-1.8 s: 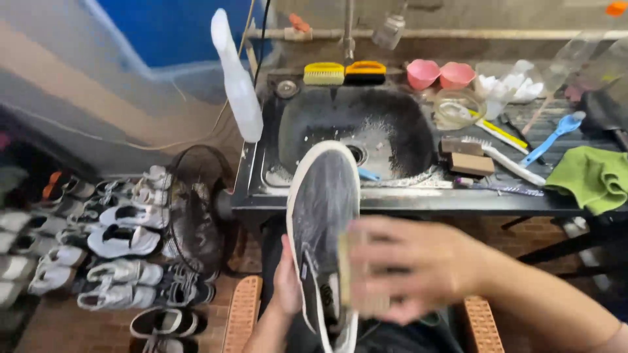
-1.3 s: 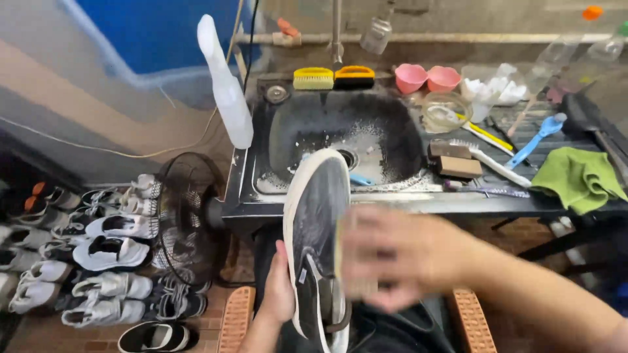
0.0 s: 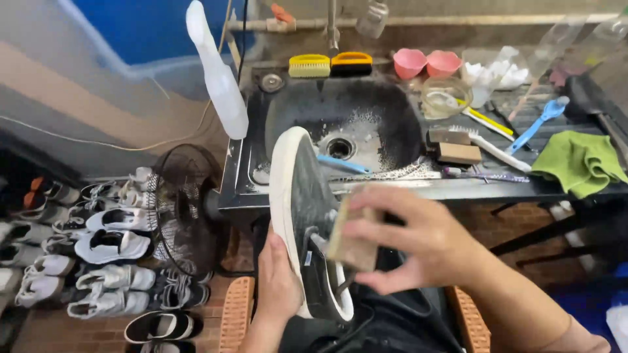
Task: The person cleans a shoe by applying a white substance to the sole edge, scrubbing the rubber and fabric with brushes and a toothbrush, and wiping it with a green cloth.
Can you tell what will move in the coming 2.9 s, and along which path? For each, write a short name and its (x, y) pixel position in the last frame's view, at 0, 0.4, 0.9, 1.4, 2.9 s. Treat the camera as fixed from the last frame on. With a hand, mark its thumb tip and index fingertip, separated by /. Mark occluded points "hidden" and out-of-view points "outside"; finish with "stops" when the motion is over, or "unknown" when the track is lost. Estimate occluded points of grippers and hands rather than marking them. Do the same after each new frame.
black slip-on shoe with white sole: (306, 226) (293, 209) (274, 210) (276, 215) (293, 233)
wooden block scrub brush: (353, 233) (345, 217) (329, 238) (375, 174) (358, 183)
metal shoe tree: (339, 275) (337, 260) (337, 247) (338, 235) (347, 283)
left hand: (271, 237)/(286, 208) (271, 261)/(266, 211) (271, 274)/(262, 218) (258, 272)/(250, 220) (256, 264)/(274, 230)
right hand: (354, 278)/(347, 231) (344, 253)/(340, 219) (332, 280)/(327, 255) (364, 209)/(372, 172) (358, 197)/(352, 164)

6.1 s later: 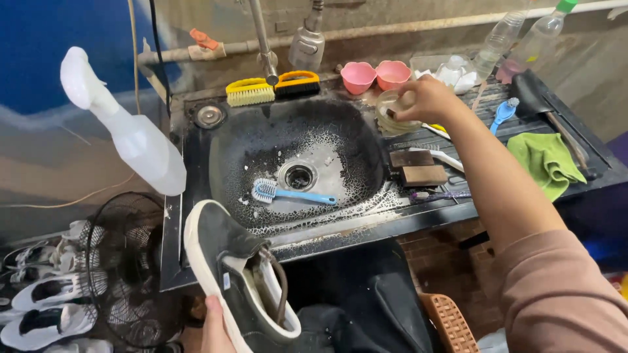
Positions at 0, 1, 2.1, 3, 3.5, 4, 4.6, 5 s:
black slip-on shoe with white sole: (238, 275) (265, 262) (195, 253) (257, 244) (261, 248) (270, 256) (263, 285) (278, 288)
wooden block scrub brush: (400, 106) (289, 240) (304, 333) outside (314, 333) (335, 260) outside (347, 348)
metal shoe tree: (275, 282) (310, 304) (255, 235) (261, 286) (271, 298) (284, 307) (278, 338) outside
left hand: (212, 295)/(224, 298) (249, 275)/(244, 228) (193, 279)/(173, 246) (221, 278)/(262, 236) (231, 282)/(282, 247) (232, 293)/(293, 262) (218, 309)/(311, 292) (248, 295)/(330, 285)
right hand: (396, 118)/(397, 96) (304, 274)/(278, 238) (303, 346)/(288, 321) outside outside/(315, 337) (331, 305)/(339, 255) outside/(376, 347) outside

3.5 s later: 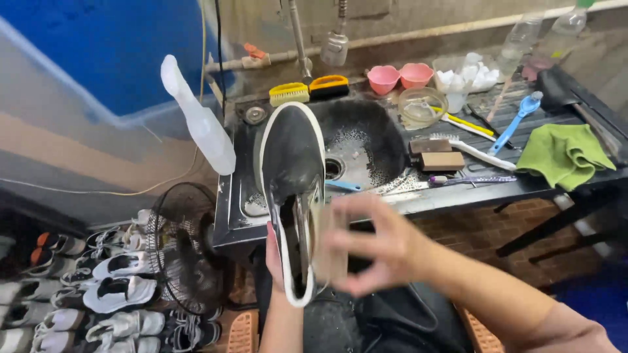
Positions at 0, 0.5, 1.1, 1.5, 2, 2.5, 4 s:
black slip-on shoe with white sole: (293, 196) (301, 202) (294, 224) (305, 228) (323, 224) (323, 219) (328, 235)
wooden block scrub brush: (330, 243) (347, 194) (379, 273) (354, 255) (373, 251) (364, 274) (361, 218)
metal shoe tree: (300, 235) (310, 242) (304, 266) (315, 287) (339, 293) hidden (371, 275)
left hand: (270, 219)/(310, 197) (271, 226)/(318, 209) (260, 238)/(331, 235) (282, 229)/(348, 231) (297, 237)/(343, 225) (298, 238)/(344, 230) (303, 251)/(306, 220)
right hand: (332, 279)/(329, 240) (345, 231)/(350, 187) (387, 310)/(379, 262) (364, 285)/(352, 261) (385, 294)/(368, 251) (381, 322)/(355, 280) (363, 253)/(355, 217)

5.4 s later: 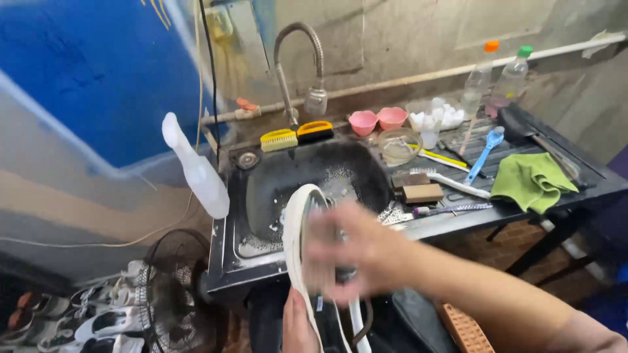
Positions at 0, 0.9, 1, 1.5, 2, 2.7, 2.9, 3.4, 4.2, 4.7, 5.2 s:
black slip-on shoe with white sole: (309, 265) (283, 266) (274, 266) (290, 276) (274, 267) (275, 266) (297, 272) (294, 269) (240, 253) (294, 250) (290, 265)
wooden block scrub brush: (322, 253) (311, 232) (321, 276) (315, 224) (339, 343) (332, 328) (340, 285) (343, 269) (343, 321) (309, 269) (296, 277)
metal shoe tree: (363, 324) (323, 326) (320, 328) (305, 338) (286, 335) (294, 332) (304, 330) (304, 333) (300, 246) (346, 316) (349, 324)
left hand: (291, 296)/(295, 282) (263, 294)/(302, 271) (253, 290)/(291, 260) (276, 294)/(337, 284) (254, 293)/(314, 273) (252, 292)/(307, 263) (255, 292)/(309, 265) (247, 288)/(298, 255) (234, 297)/(234, 283) (276, 289)/(285, 250) (268, 295)/(298, 258)
right hand: (324, 289)/(308, 253) (316, 266)/(305, 223) (328, 320)/(317, 266) (315, 261)/(311, 214) outside outside/(333, 337) (350, 318)/(337, 284) (352, 299)/(338, 272) outside/(344, 326) (324, 318)/(300, 271) (301, 320)/(278, 282)

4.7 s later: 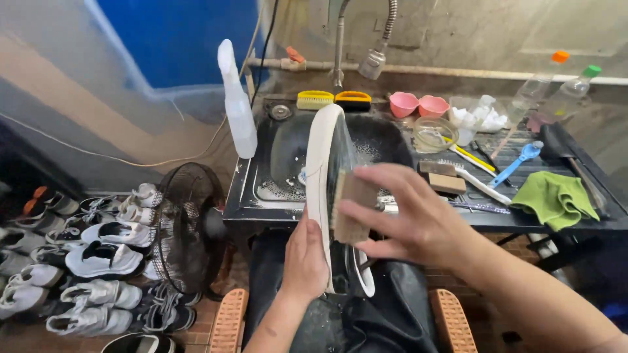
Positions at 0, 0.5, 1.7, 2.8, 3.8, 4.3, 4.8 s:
black slip-on shoe with white sole: (331, 196) (324, 208) (308, 199) (306, 231) (328, 236) (312, 217) (296, 199)
wooden block scrub brush: (354, 207) (338, 212) (381, 167) (358, 140) (411, 76) (453, 134) (479, 152)
metal shoe tree: (365, 265) (367, 272) (355, 226) (351, 289) (364, 296) (345, 263) (328, 235)
left hand: (310, 223)/(318, 196) (302, 226)/(329, 206) (289, 230)/(288, 198) (272, 258)/(295, 232) (287, 259)/(311, 249) unknown
right hand: (358, 252)/(346, 206) (334, 251)/(323, 211) (363, 192)/(379, 160) (355, 158)/(356, 121) (397, 109)/(415, 69) (441, 137)/(463, 134) (468, 148)/(496, 158)

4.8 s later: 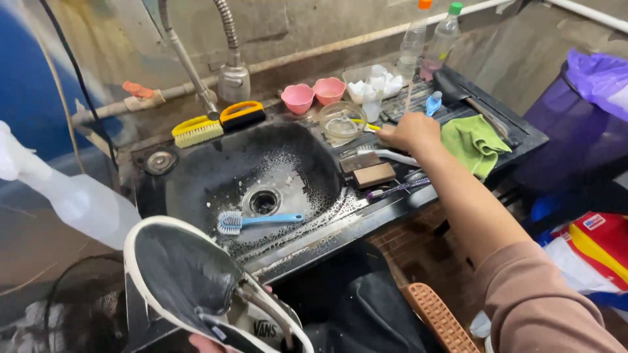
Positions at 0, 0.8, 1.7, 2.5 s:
black slip-on shoe with white sole: (211, 289) (219, 295) (240, 273) (235, 291)
wooden block scrub brush: (388, 131) (393, 144) stops
metal shoe tree: (270, 312) (267, 325) outside (357, 325)
left hand: (191, 335)/(247, 286) (195, 340)/(226, 291) (216, 339)/(243, 298) outside/(232, 319)
right hand: (376, 133)/(405, 131) outside outside outside/(391, 335)

